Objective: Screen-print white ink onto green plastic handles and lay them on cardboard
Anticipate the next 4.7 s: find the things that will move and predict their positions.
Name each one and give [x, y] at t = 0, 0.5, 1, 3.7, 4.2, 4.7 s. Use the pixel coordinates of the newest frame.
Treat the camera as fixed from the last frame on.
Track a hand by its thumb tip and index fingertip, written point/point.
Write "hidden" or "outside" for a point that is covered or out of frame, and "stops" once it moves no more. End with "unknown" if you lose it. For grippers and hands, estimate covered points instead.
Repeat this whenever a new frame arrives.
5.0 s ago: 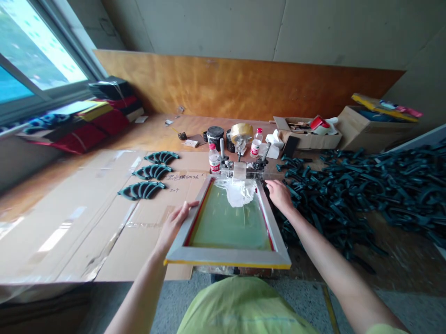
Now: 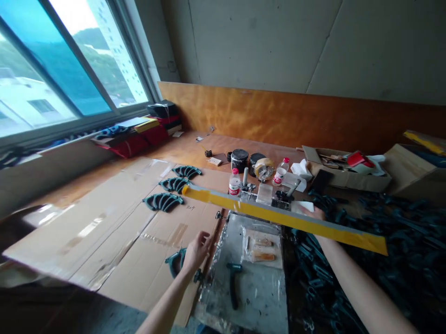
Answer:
clear plastic bottle with red cap and label: [234, 183] [234, 181] hidden [245, 183] stops
folded white tissue: [307, 206] [296, 226] [279, 256] [286, 283] [274, 271] [249, 266]
left hand: [212, 236]/[211, 239] [239, 186]/[234, 180] unknown
right hand: [299, 204]/[300, 204] [298, 250]/[304, 243] [288, 253]/[284, 252] [290, 282]/[286, 278] [277, 272]/[275, 269] [257, 288]/[240, 275]

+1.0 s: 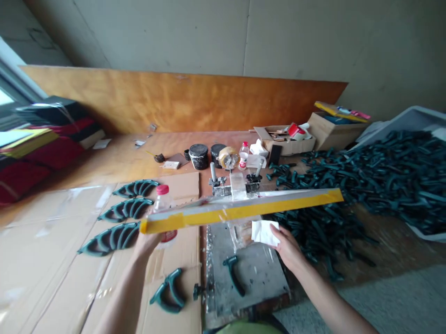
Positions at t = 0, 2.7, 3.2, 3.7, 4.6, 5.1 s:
folded white tissue: [265, 232] [276, 250] [265, 246] [246, 259] [247, 251] [244, 256]
curved green plastic handle: [233, 274] [233, 274] [234, 276] [235, 274] [233, 260] [234, 267]
right hand: [271, 226]/[267, 226] [279, 248]/[274, 245] [267, 246]/[264, 244] [257, 271]/[240, 269] [255, 255]/[249, 257] [242, 253]/[248, 260]

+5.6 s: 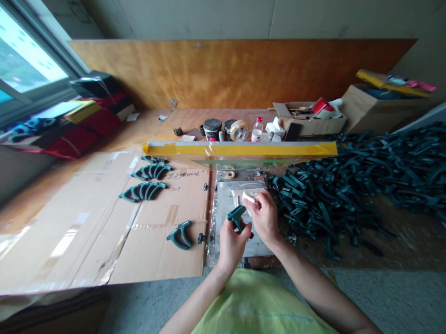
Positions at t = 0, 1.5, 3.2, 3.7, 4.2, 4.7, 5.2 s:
aluminium screen-printing frame with green mesh: [239, 156] [239, 156] hidden hidden [236, 194] [236, 216] [227, 223]
clear plastic bottle with red cap and label: [257, 130] [257, 130] [257, 130] [259, 130] [283, 117] [275, 163] [261, 175]
folded white tissue: [249, 198] [316, 196] [270, 140] stops
curved green plastic handle: [238, 218] [286, 218] hidden hidden hidden hidden hidden
left hand: [250, 223]/[244, 223] [293, 220]/[286, 215] unknown
right hand: [245, 202]/[252, 212] [329, 191]/[327, 193] [264, 147]/[266, 144] [252, 134]/[258, 128] [274, 123]/[282, 111] [282, 176]/[275, 156] [269, 184]/[264, 169]

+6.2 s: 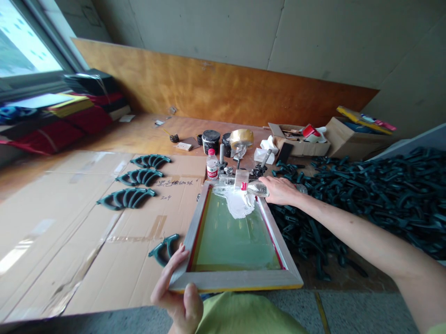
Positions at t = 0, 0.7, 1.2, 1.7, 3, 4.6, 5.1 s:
clear plastic bottle with red cap and label: [261, 189] [270, 182] [264, 191] [267, 194] [267, 194] [280, 162] [266, 159]
left hand: [191, 280]/[171, 273] [193, 281]/[174, 273] [193, 281]/[175, 275] [197, 280]/[180, 272] [197, 279]/[182, 274] unknown
right hand: [264, 196]/[260, 184] [271, 194]/[269, 174] [271, 198]/[262, 183] [270, 199]/[261, 188] [269, 199]/[261, 188] [274, 164]/[282, 153] unknown

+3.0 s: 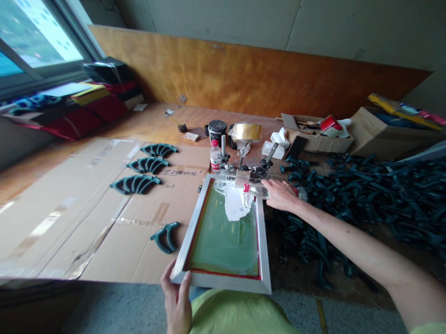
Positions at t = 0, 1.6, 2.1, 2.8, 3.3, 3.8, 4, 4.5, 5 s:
clear plastic bottle with red cap and label: [268, 192] [288, 157] [272, 154] [255, 150] stops
small ink squeegee: hidden hidden hidden [254, 173] [243, 183] [246, 192] [247, 194] [246, 191] [250, 196]
right hand: [271, 197]/[263, 185] [281, 160]/[291, 148] unknown

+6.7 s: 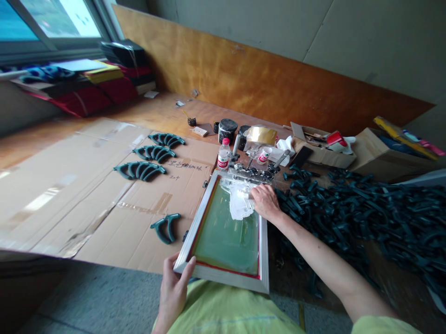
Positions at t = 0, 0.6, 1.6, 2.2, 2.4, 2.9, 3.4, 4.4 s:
small ink squeegee: [247, 194] [247, 192] [258, 196] [254, 193] [253, 190] [244, 187] [244, 190] [245, 197]
right hand: [255, 196]/[250, 198] [255, 196]/[251, 197] [266, 196]/[261, 197] [260, 193]/[257, 193] [258, 193]/[258, 194] [250, 191]/[248, 191] [250, 191]/[248, 193] [253, 196]/[249, 197]

